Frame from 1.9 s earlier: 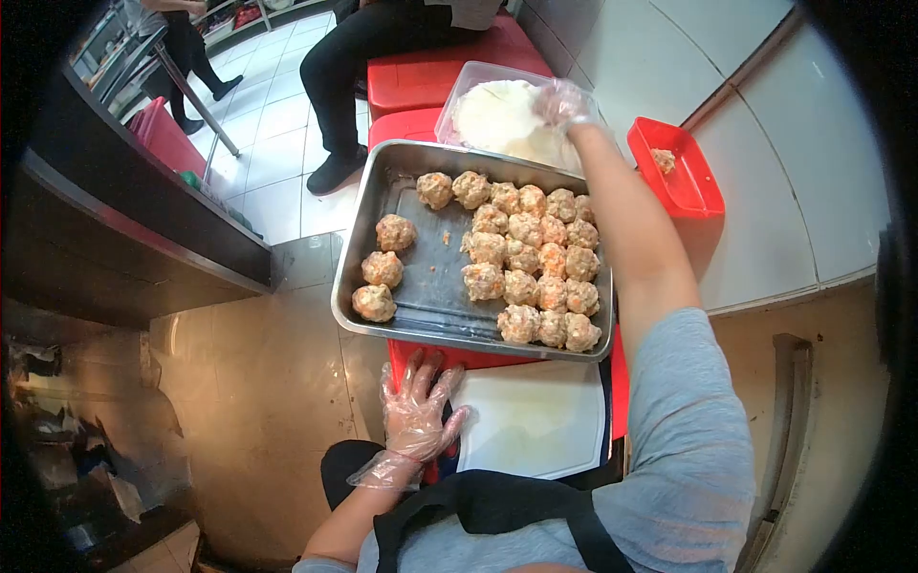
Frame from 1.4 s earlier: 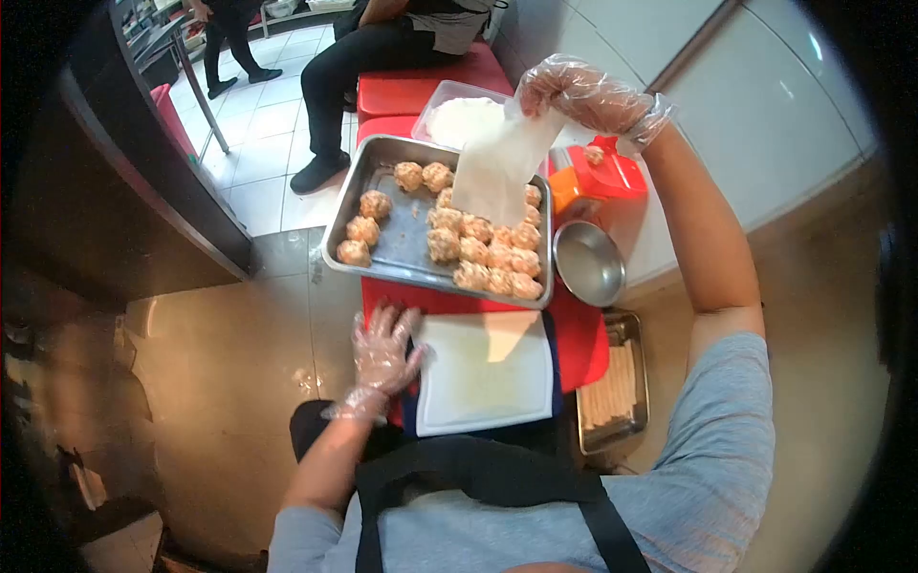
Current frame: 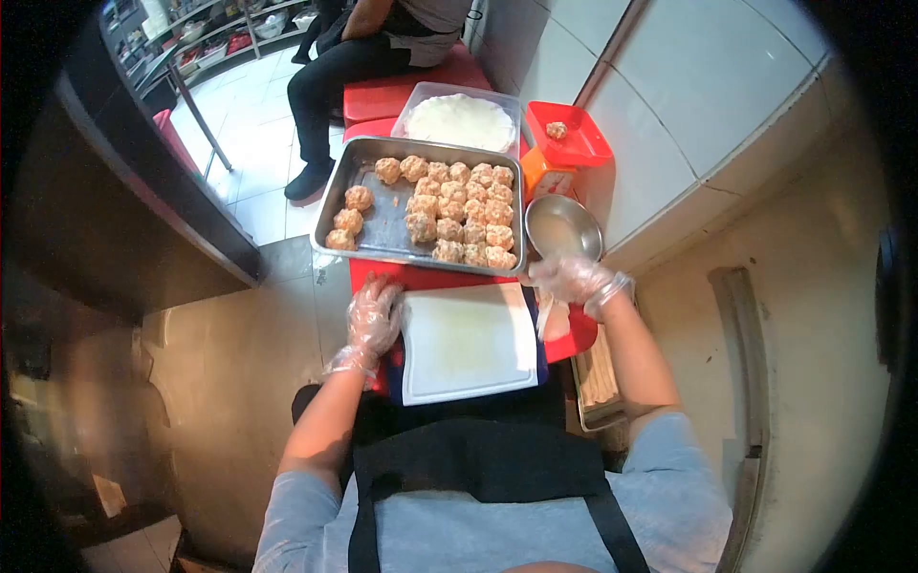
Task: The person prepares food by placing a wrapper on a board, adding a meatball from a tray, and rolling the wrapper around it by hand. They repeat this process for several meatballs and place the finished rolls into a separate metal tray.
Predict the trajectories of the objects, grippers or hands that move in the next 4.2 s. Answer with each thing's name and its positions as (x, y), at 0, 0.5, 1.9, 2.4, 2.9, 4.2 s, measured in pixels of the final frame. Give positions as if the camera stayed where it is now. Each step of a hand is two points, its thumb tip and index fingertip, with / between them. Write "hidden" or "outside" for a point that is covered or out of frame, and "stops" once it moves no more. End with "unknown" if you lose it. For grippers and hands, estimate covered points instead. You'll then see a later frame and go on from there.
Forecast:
round thin white wrapper: hidden hidden (444, 122) (440, 67) (429, 253) (450, 350)
round thin white wrapper: hidden hidden hidden (438, 67) (417, 268) (428, 371)
left hand: (399, 309)/(399, 287) (401, 302)/(402, 280) (401, 300)/(400, 277) (401, 301)/(400, 279) (393, 304)/(375, 271) (476, 381)/(470, 359)
right hand: (534, 271)/(536, 274) (498, 130)/(499, 132) (475, 123)/(473, 117) (470, 48)/(475, 46) (452, 164)/(434, 156) (487, 361)/(485, 340)

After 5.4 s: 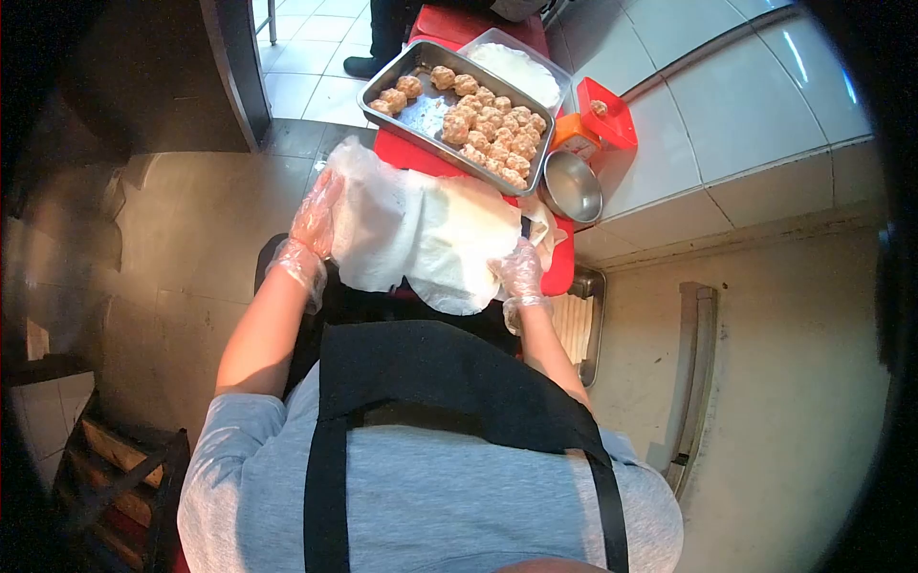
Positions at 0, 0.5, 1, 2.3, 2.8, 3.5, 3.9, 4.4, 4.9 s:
round thin white wrapper: (462, 241) (480, 272) (456, 238) (480, 205) (495, 234) (456, 230) stops
round thin white wrapper: (370, 215) (449, 212) (454, 119) (516, 74) stops
left hand: (340, 176)/(350, 163) (429, 150)/(445, 137) (490, 49)/(503, 54) (501, 171)/(492, 158) (445, 180)/(443, 158) (402, 240)/(407, 239) (410, 253)/(416, 233) (414, 246)/(427, 217) (415, 244)/(424, 215)
right hand: (497, 258)/(506, 251) (491, 265)/(513, 249) (500, 256)/(515, 243) (533, 225)/(541, 214) (572, 200)/(567, 193) (496, 275)/(496, 258) (512, 271)/(510, 258) (454, 136)/(454, 120) (465, 112)/(458, 98)

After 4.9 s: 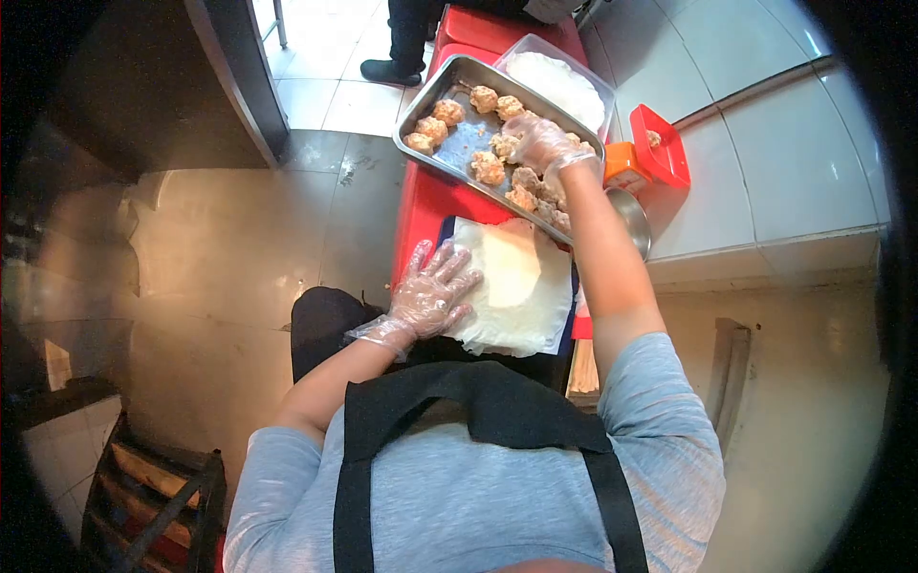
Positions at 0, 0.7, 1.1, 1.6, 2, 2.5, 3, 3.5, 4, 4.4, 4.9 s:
meatball: (488, 169) (514, 149) (510, 294) (509, 310) (502, 313) (505, 307) (506, 308) (515, 309) (530, 313) (540, 315) (542, 319)
left hand: (468, 307)/(476, 275) (465, 318)/(473, 270) (456, 320)/(463, 253) (472, 325)/(496, 277) (495, 325)/(496, 310) (507, 322)/(506, 297) (498, 329)/(509, 298) (510, 333)/(518, 298) (538, 327)/(533, 316) (545, 324)/(541, 316) (554, 329)/(551, 319)
right hand: (517, 153)/(508, 134) (510, 177)/(514, 148) (521, 320)/(530, 280) (517, 329)/(524, 306) (521, 323)/(524, 304) (514, 331)/(522, 295) (527, 330)/(534, 306) (534, 330)/(541, 309) (540, 332)/(545, 312) (559, 331)/(561, 317) (555, 333)/(558, 319)

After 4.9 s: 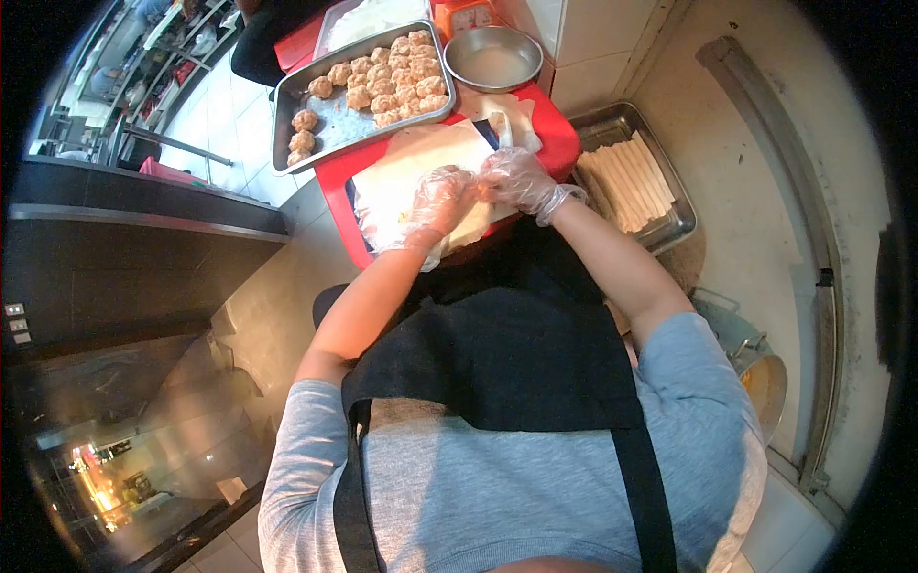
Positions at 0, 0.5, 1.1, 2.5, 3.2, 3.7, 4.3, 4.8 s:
meatball: (478, 191) (473, 193) (433, 212) (406, 229) (400, 228) (401, 229) (411, 225) (420, 219)
left hand: (478, 192)/(471, 186) (469, 198)/(461, 174) (438, 222)/(426, 192) (394, 239)/(387, 233) (391, 242)/(377, 227) (383, 246)/(374, 239) (394, 243)/(377, 210) (412, 231)/(401, 198)
right hand: (486, 194)/(481, 180) (481, 194)/(477, 181) (449, 209)/(446, 200) (398, 233)/(403, 224) (396, 237)/(399, 226) (404, 234)/(399, 212) (422, 232)/(417, 217) (431, 222)/(426, 209)

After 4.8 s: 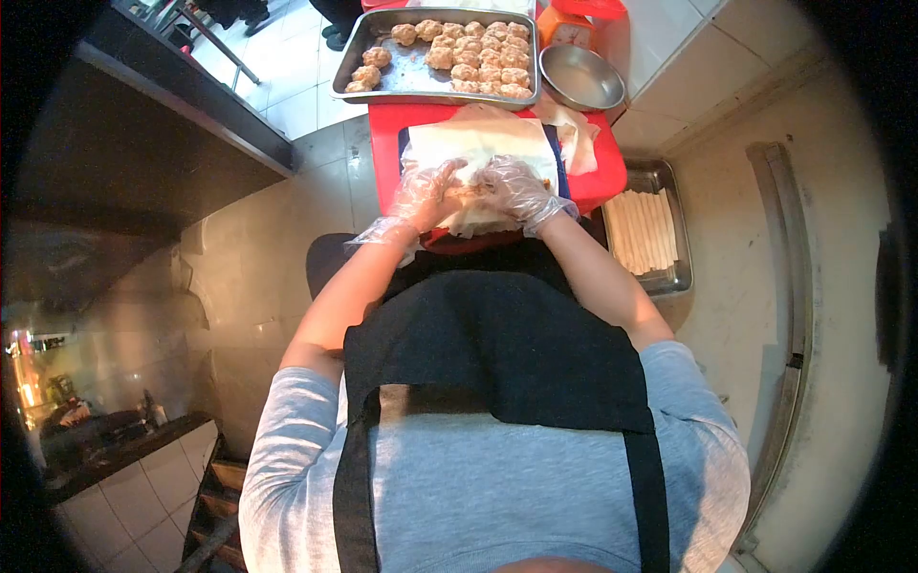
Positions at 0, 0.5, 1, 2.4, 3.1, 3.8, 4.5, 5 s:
meatball: (470, 191) (486, 190) (496, 184) (498, 190) (477, 193) (471, 177) (453, 185) (469, 185)
left hand: (461, 199)/(462, 164) (475, 202)/(475, 169) (493, 190)/(494, 167) (481, 199)/(481, 184) (452, 237)/(448, 186) (440, 144)/(440, 140) (439, 139)/(444, 136) (441, 143)/(447, 134)
right hand: (479, 198)/(476, 184) (498, 201)/(494, 170) (514, 193)/(511, 178) (516, 193)/(515, 177) (515, 197)/(521, 190) (497, 156)/(501, 148) (454, 195)/(457, 182) (441, 200)/(437, 189)

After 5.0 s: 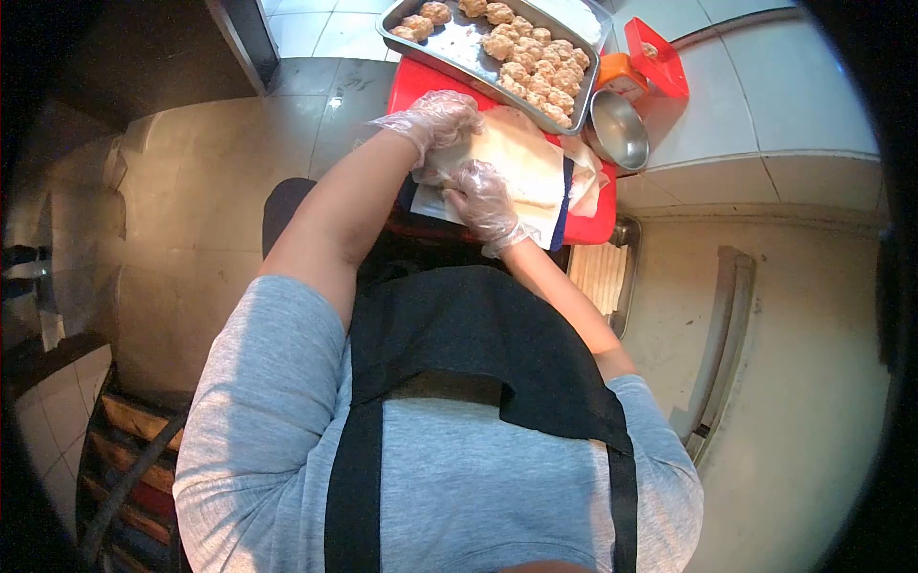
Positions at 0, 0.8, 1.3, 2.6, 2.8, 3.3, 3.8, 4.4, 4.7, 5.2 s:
left hand: (467, 132)/(477, 126) (489, 145)/(497, 140) (486, 146)/(493, 139) (495, 145)/(500, 142) (500, 147)/(494, 137) (494, 143)/(490, 137) (491, 145)/(491, 140) stops
right hand: (450, 192)/(450, 179) (491, 205)/(498, 184) (475, 201)/(480, 183) (523, 217)/(524, 185) (514, 216)/(514, 192) (496, 212)/(495, 190) (478, 199)/(466, 182) (461, 196)/(457, 183) (470, 192)/(467, 173) (519, 219)/(522, 198)

